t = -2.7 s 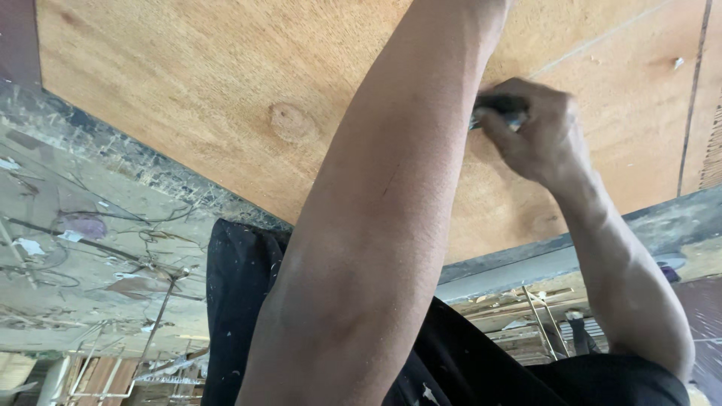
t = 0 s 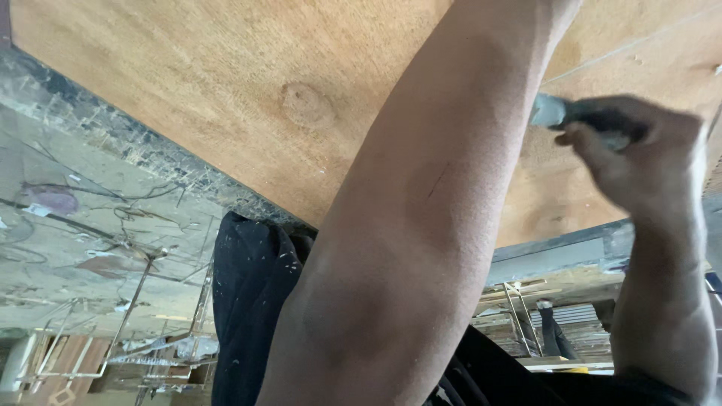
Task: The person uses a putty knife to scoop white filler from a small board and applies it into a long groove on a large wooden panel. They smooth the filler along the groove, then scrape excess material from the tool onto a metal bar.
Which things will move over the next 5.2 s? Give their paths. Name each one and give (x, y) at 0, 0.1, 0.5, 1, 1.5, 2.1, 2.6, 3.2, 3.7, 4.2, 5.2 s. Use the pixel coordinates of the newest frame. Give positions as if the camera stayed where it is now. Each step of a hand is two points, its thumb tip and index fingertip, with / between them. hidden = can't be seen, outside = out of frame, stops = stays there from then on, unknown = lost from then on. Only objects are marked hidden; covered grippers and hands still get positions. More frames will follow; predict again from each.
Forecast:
flat metal putty scraper: (581, 115) (591, 93) (524, 127) (453, 321) hidden hidden (347, 158) (177, 392) (189, 398) (157, 378) (127, 376)
small brown square board: (5, 23) (5, 23) (5, 23) (5, 23) (5, 23) outside (39, 142) outside outside outside outside
right hand: (561, 125)/(565, 111) (575, 101)/(581, 94) (476, 125)/(501, 116) (463, 324)/(457, 307) (432, 316)/(431, 313) (419, 256)/(427, 254) (328, 166)/(358, 150) (183, 390)/(178, 389) (191, 399)/(186, 390) (168, 383)/(166, 376) (138, 381)/(130, 377)

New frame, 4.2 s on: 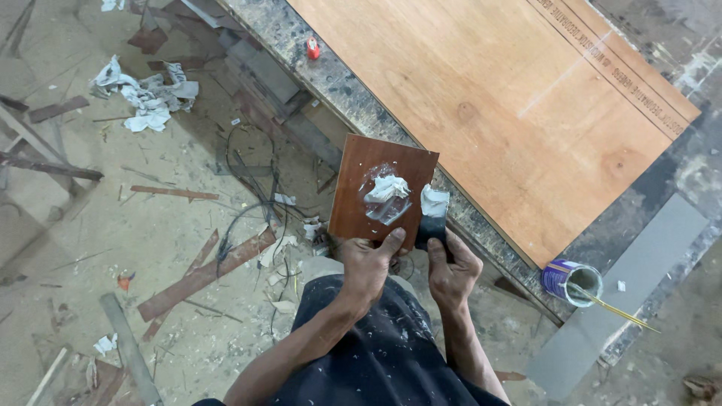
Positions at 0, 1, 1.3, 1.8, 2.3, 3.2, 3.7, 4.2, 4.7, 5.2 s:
flat metal putty scraper: (432, 219) (410, 225) (439, 225) (458, 230) (446, 247) (426, 234) (431, 215) (443, 241) (467, 342) outside
small brown square board: (382, 192) (382, 182) (359, 171) (396, 208) (391, 204) (370, 184) (386, 201) (402, 217) (469, 298) outside
left hand: (402, 232)/(401, 228) (395, 223)/(395, 222) (376, 222)/(375, 233) (377, 233)/(385, 238) (373, 238)/(379, 244) (361, 219)/(348, 244) (371, 233)/(369, 243) (386, 243)/(372, 249) (424, 321)/(396, 307) outside
right hand: (434, 239)/(435, 224) (406, 252)/(409, 233) (439, 241)/(439, 228) (468, 233)/(463, 223) (437, 250)/(441, 236) (429, 233)/(430, 226) (434, 214)/(436, 209) (442, 239)/(445, 233) (470, 341)/(473, 335) outside

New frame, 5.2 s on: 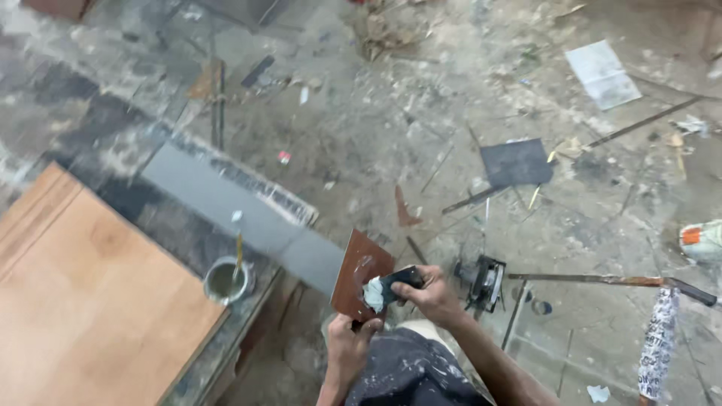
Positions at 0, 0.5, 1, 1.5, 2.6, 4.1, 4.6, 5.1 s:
flat metal putty scraper: (396, 284) (452, 134) (411, 21) outside outside outside (178, 40) (194, 112)
small brown square board: (362, 279) (349, 138) (283, 52) outside hidden hidden hidden hidden
left hand: (379, 320)/(374, 318) (356, 153)/(358, 160) (294, 62)/(296, 72) outside/(267, 4) outside (256, 21)/(263, 33) (366, 44)/(367, 46) (309, 23)/(313, 29)
right hand: (397, 282)/(394, 279) (463, 131)/(459, 130) (418, 22)/(416, 21) outside outside outside (167, 27)/(171, 31) (184, 110)/(181, 105)

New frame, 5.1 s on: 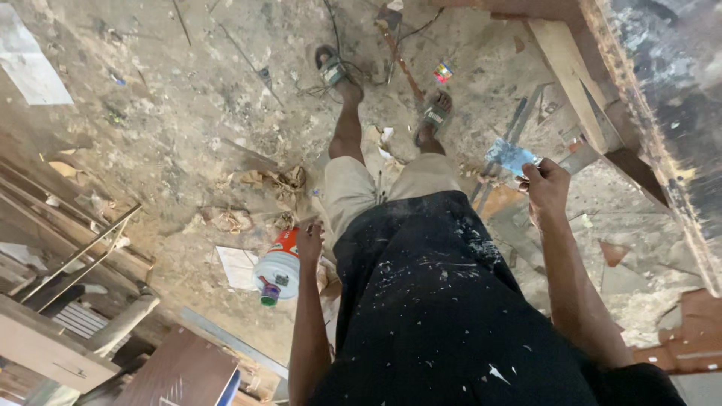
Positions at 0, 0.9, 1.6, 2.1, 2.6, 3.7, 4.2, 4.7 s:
flat metal putty scraper: (513, 159) (510, 58) outside outside outside (557, 17) (514, 50) outside
black power cord: (338, 56) (338, 56) (338, 56) outside outside outside stops
left hand: (319, 218)/(318, 212) (258, 106)/(262, 100) (365, 17)/(336, 5) (399, 38)/(369, 29) outside outside outside outside
right hand: (525, 165)/(526, 172) (526, 65)/(527, 69) outside outside outside (572, 17)/(581, 12) (501, 51)/(520, 45) outside

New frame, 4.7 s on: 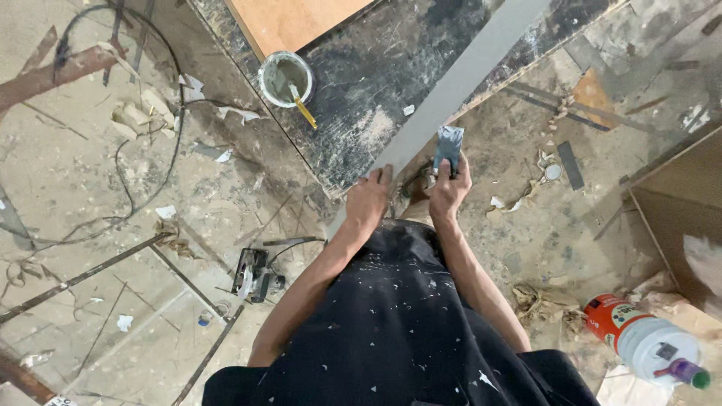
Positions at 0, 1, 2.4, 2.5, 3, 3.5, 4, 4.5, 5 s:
flat metal putty scraper: (448, 150) (417, 159) (412, 170) (431, 175) (470, 87) (452, 81) (496, 89) (539, 77) (537, 94)
long grey laminate strip: (457, 88) (420, 94) (444, 91) (448, 94) (451, 70) (445, 57) (448, 68) (450, 96) (449, 98)
left hand: (377, 192)/(385, 166) (395, 193)/(400, 174) (392, 171)/(400, 148) (390, 170)/(400, 146) (403, 143)/(407, 130) (403, 139)/(403, 130) (407, 157)/(410, 138) (427, 186)/(420, 142) (416, 183)/(417, 147)
right hand: (445, 159)/(451, 144) (419, 170)/(420, 149) (410, 183)/(413, 160) (427, 175)/(431, 156) (472, 71)/(476, 69) (441, 69)/(445, 60) (495, 86)/(501, 77) (543, 58)/(550, 51) (530, 78)/(534, 70)

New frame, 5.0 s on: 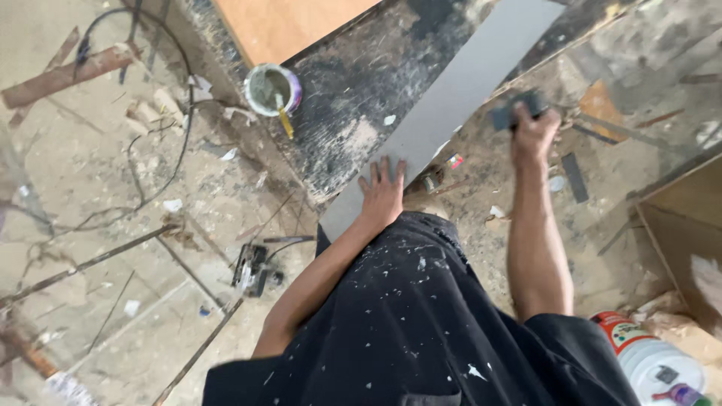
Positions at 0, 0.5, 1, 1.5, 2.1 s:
flat metal putty scraper: (516, 111) (459, 160) (460, 105) (399, 110) (400, 126)
long grey laminate strip: (444, 107) (443, 116) (450, 112) (442, 125) (459, 89)
left hand: (400, 191)/(403, 156) (400, 194)/(403, 158) (414, 200)/(408, 168) (333, 212)/(324, 207) (353, 156)/(346, 159)
right hand: (508, 95)/(513, 87) (455, 159)/(457, 153) (461, 102)/(460, 99) (393, 105)/(395, 101) (411, 133)/(408, 130)

